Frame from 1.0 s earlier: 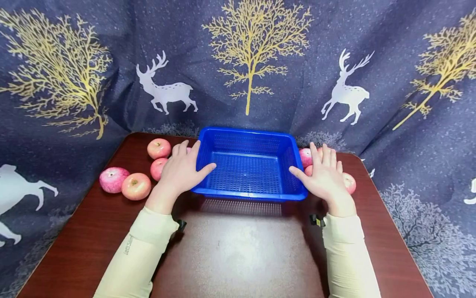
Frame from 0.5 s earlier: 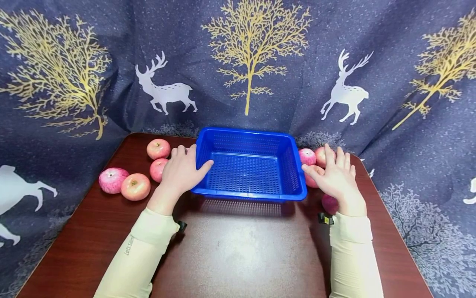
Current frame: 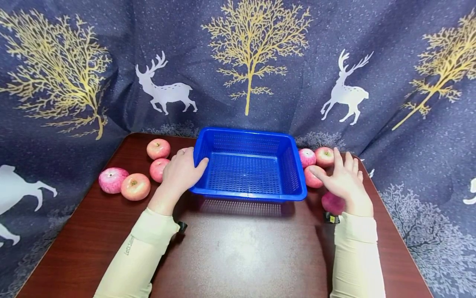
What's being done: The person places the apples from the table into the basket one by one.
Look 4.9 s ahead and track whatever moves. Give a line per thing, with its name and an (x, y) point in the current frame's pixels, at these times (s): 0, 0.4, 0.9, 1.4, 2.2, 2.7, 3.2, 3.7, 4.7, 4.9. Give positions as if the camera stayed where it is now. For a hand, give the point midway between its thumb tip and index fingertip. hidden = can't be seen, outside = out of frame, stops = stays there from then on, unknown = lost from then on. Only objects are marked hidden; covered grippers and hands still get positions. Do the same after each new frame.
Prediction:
small red apple: (343, 182) (343, 182) (343, 182) (343, 182) (341, 181) (342, 178) (343, 167) (328, 159) (289, 153) (282, 151)
right hand: (326, 158) (331, 161) (335, 164) (335, 168) (335, 179) (337, 172) (341, 158) (326, 151) (283, 149) (276, 146)

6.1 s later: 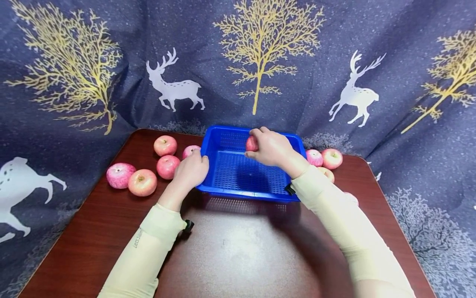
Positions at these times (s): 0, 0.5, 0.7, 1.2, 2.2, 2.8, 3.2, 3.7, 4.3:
small red apple: (255, 145) (246, 142) (241, 143) (234, 144) (225, 149) (223, 150) stops
right hand: (246, 144) (238, 141) (233, 142) (226, 142) (217, 149) stops

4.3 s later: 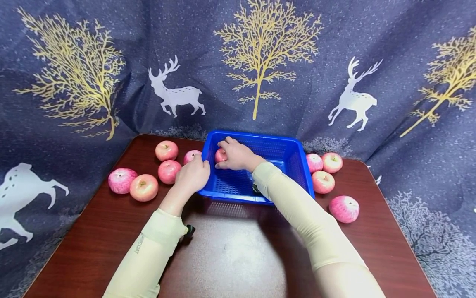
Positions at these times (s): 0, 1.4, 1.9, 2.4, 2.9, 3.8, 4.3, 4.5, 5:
right hand: (216, 156) (220, 138) (235, 130) (253, 132) (277, 142) (312, 171) (324, 182) (326, 186) (331, 193)

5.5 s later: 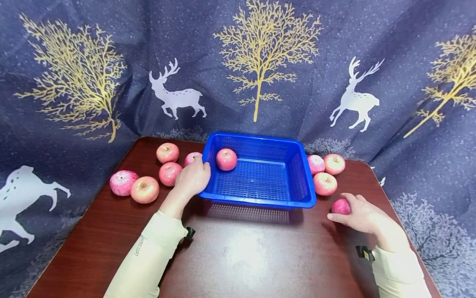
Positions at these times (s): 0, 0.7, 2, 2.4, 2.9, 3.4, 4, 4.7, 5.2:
large pink streaked apple: (345, 211) (344, 208) (339, 188) (335, 184) (326, 178) (312, 167) (293, 155) (283, 150) (277, 142)
right hand: (335, 206) (337, 205) (329, 184) (330, 178) (319, 172) (307, 162) (288, 151) (277, 146) (270, 139)

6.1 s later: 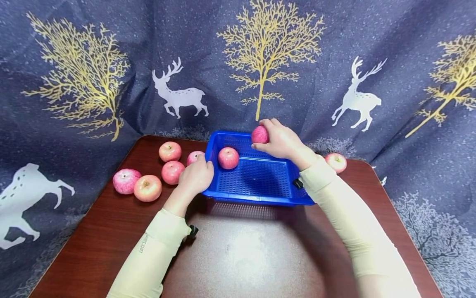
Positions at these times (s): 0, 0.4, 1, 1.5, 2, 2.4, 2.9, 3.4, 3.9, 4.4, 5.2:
large pink streaked apple: (262, 137) (257, 139) (251, 148) (250, 152) (250, 156) (250, 157) (250, 160) stops
right hand: (255, 135) (250, 137) (245, 147) (243, 151) (244, 155) (243, 156) (242, 160) (242, 162) (241, 162) (242, 161) (244, 155)

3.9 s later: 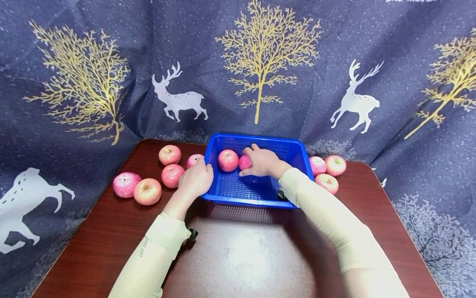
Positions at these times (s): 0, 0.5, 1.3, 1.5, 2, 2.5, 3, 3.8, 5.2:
right hand: (241, 164) (242, 164) (243, 158) (244, 157) (249, 152) (257, 147) (268, 141) (281, 142) (306, 155)

